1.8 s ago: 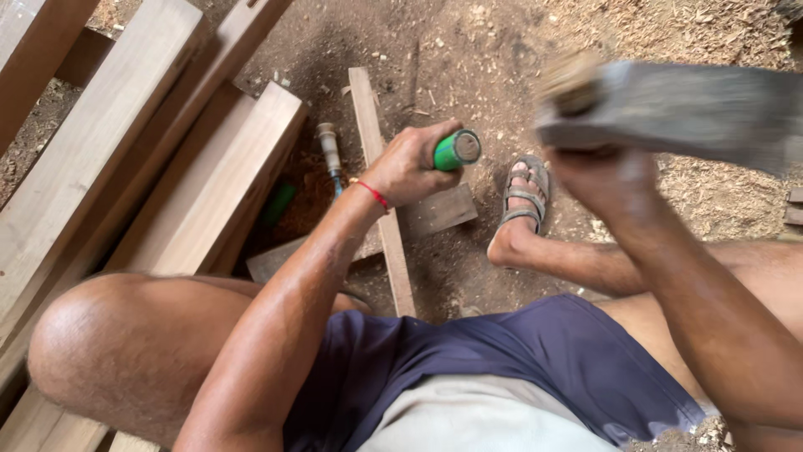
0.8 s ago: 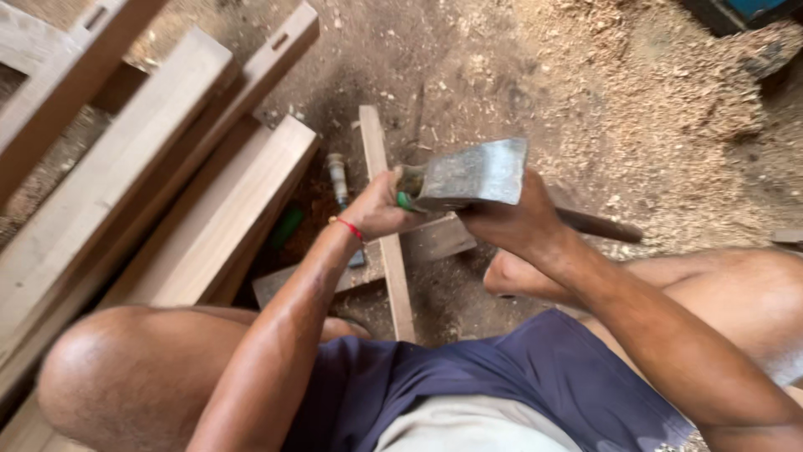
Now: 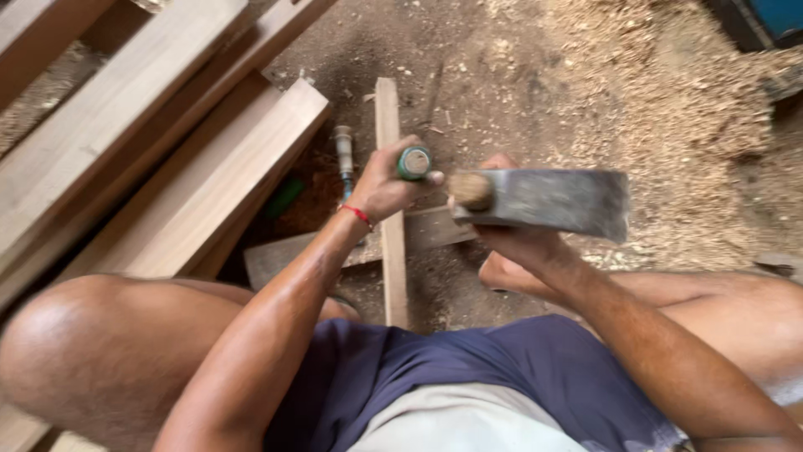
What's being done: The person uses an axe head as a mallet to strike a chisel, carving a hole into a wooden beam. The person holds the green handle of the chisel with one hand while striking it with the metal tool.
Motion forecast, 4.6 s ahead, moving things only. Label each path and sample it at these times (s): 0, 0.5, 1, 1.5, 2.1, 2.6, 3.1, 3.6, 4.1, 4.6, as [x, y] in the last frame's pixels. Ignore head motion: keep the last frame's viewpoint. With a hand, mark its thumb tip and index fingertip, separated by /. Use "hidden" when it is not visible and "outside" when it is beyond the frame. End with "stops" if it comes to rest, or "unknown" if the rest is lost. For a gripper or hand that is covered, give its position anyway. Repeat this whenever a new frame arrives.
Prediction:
green-handled chisel: [408, 167] [369, 137] [327, 175] [332, 177] [333, 178] [341, 179] [344, 188] hidden hidden hidden
axe with metal head and wooden handle: [533, 202] [531, 208] [524, 200] [520, 202] [518, 203] [507, 119] [396, 121] [334, 136] [424, 153] [456, 194]
left hand: [435, 182]/[425, 161] [412, 128]/[391, 124] [348, 180]/[334, 164] [353, 187]/[339, 167] [352, 192]/[341, 172] [364, 195]/[354, 178] [375, 188]/[365, 169] [370, 182]/[366, 163] [392, 188]/[375, 156] [399, 185]/[390, 163]
right hand: [459, 213]/[468, 197] [448, 222]/[459, 219] [438, 223]/[455, 220] [434, 223]/[453, 223] [432, 224]/[451, 225] [420, 183]/[420, 147] [404, 181]/[405, 163] [402, 156]/[392, 129] [450, 170]/[440, 150] [464, 180]/[456, 177]

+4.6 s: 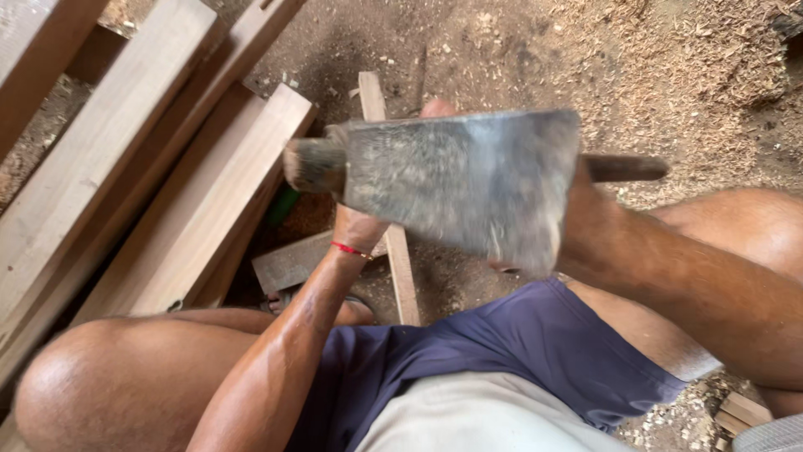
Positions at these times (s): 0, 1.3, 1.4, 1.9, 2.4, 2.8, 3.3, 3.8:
green-handled chisel: hidden hidden [377, 182] [407, 117] [388, 147] [384, 164] [395, 164] [415, 205]
axe with metal head and wooden handle: [452, 182] [384, 195] [391, 210] [546, 236] [528, 219] [528, 215] [527, 211] [536, 169]
left hand: [400, 182]/[390, 162] [400, 202]/[393, 179] [399, 190]/[392, 174] [453, 122]/[431, 111] [415, 157]/[399, 123] [412, 176]/[407, 162] [418, 183]/[418, 170] [444, 237]/[444, 214]
right hand: [458, 167]/[450, 166] [436, 188]/[427, 181] [442, 203]/[425, 186] [453, 226]/[470, 223] [449, 210]/[458, 212] [450, 206]/[459, 208] [451, 203]/[459, 206] [467, 161]/[476, 172]

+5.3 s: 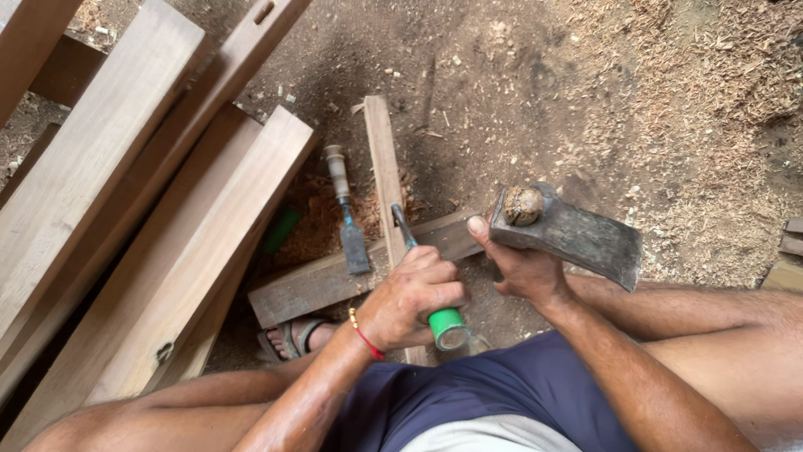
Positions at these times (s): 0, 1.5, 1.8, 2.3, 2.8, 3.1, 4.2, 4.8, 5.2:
green-handled chisel: [428, 284] [414, 236] [416, 243] [410, 231] [413, 233] [417, 240] [395, 213] [401, 204] [400, 201]
axe with metal head and wooden handle: [562, 235] outside [505, 220] [502, 226] [511, 243] [708, 250] [542, 255] [576, 300] [582, 290]
left hand: [456, 326]/[456, 308] [427, 268]/[444, 244] [432, 263]/[442, 230] [443, 256]/[439, 228] [432, 255]/[442, 236] [426, 270]/[447, 230] [417, 233]/[420, 212] [428, 225]/[428, 200] [426, 224]/[427, 194]
right hand: [478, 242]/[489, 242] [702, 322]/[664, 277] [496, 243]/[499, 224] [498, 253]/[493, 243] [511, 254]/[510, 243] [551, 265]/[552, 248] [487, 274]/[495, 269] [477, 297]/[488, 289] [484, 288]/[488, 282]

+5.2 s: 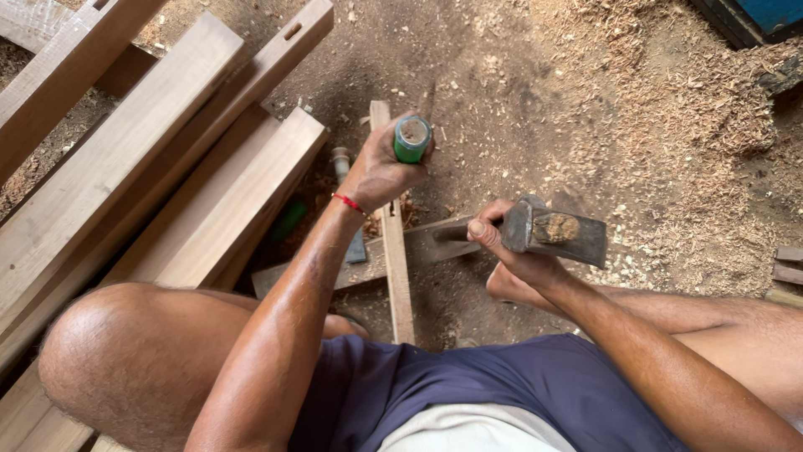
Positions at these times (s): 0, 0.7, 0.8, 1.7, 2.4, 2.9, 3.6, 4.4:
green-handled chisel: [406, 151] [397, 195] [409, 223] [429, 232] [429, 229] [429, 224] [426, 214] [416, 197]
axe with metal head and wooden handle: [556, 234] [546, 217] [549, 214] [603, 192] [583, 234] [540, 233] [529, 255] [593, 203]
left hand: [426, 173]/[428, 145] [418, 204]/[418, 193] [441, 235]/[429, 225] [448, 263]/[451, 242] [445, 262]/[449, 236] [446, 252]/[450, 226] [444, 233]/[444, 208] [423, 228]/[447, 201]
right hand: [472, 230]/[476, 234] [466, 213]/[471, 218] [473, 210]/[473, 218] [524, 185]/[543, 199] [502, 220]/[518, 202] [493, 236]/[498, 208] [486, 229]/[499, 216] [520, 196]/[521, 192]

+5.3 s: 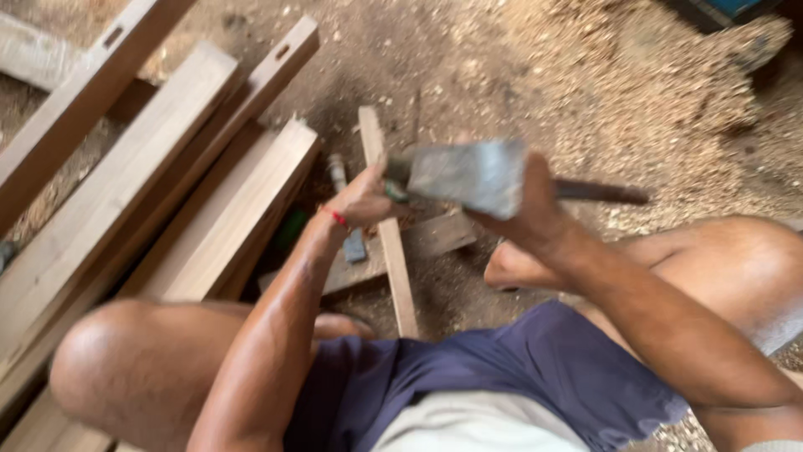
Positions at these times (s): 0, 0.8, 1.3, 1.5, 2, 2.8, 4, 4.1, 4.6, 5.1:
green-handled chisel: [394, 191] [389, 160] [374, 154] [404, 220] [424, 227] stops
axe with metal head and wooden handle: [464, 177] [544, 196] [524, 226] [523, 199] [535, 183] [532, 184] [529, 184] [528, 184] [575, 200] [515, 243]
left hand: [417, 208]/[418, 161] [421, 169]/[405, 167] [401, 167]/[399, 151] [423, 240]/[422, 223] [440, 261]/[442, 238] [439, 254]/[439, 233] [431, 249]/[431, 232] [432, 248]/[434, 232] [437, 246]/[437, 227] [438, 248]/[440, 228]
right hand: [457, 180]/[466, 175] [455, 197]/[468, 195] [448, 220]/[462, 224] [455, 187]/[459, 202] [468, 173]/[475, 182] [461, 180]/[470, 186] [456, 182]/[464, 188] [456, 182]/[465, 188] [481, 187]/[498, 189] [468, 226]/[475, 199]

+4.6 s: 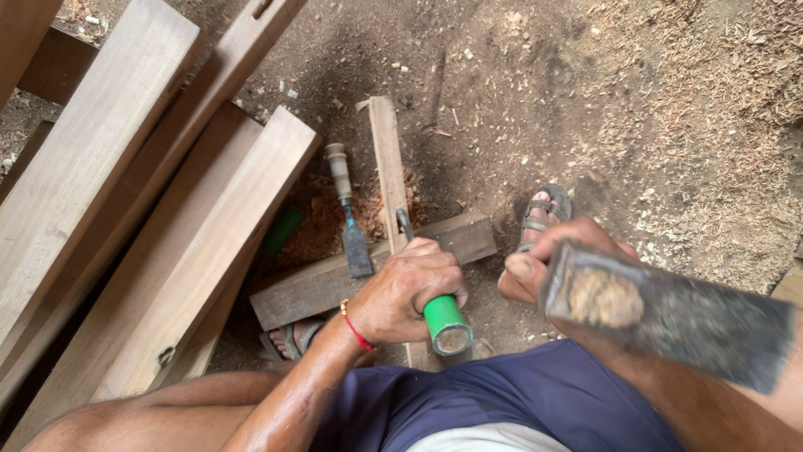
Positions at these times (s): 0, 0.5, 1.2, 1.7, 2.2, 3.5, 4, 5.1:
green-handled chisel: [432, 289] [435, 291] [433, 288] [426, 283] [418, 261] [398, 241] [398, 236] [390, 239]
axe with metal head and wooden handle: [659, 316] [579, 410] [538, 387] [555, 373] [625, 317] [488, 257] [544, 254] [481, 265]
left hand: [453, 322]/[453, 302] [454, 326]/[457, 305] [455, 323]/[456, 300] [455, 310]/[451, 288] [437, 287]/[436, 269] [419, 266]/[414, 245] [418, 271]/[424, 251] [433, 259]/[435, 215]
right hand: [519, 268]/[540, 263] [504, 351]/[518, 321] [504, 345]/[522, 313] [490, 312]/[517, 295] [539, 316]/[559, 308] [499, 291]/[504, 286] [502, 294]/[508, 292] [494, 284]/[492, 279]

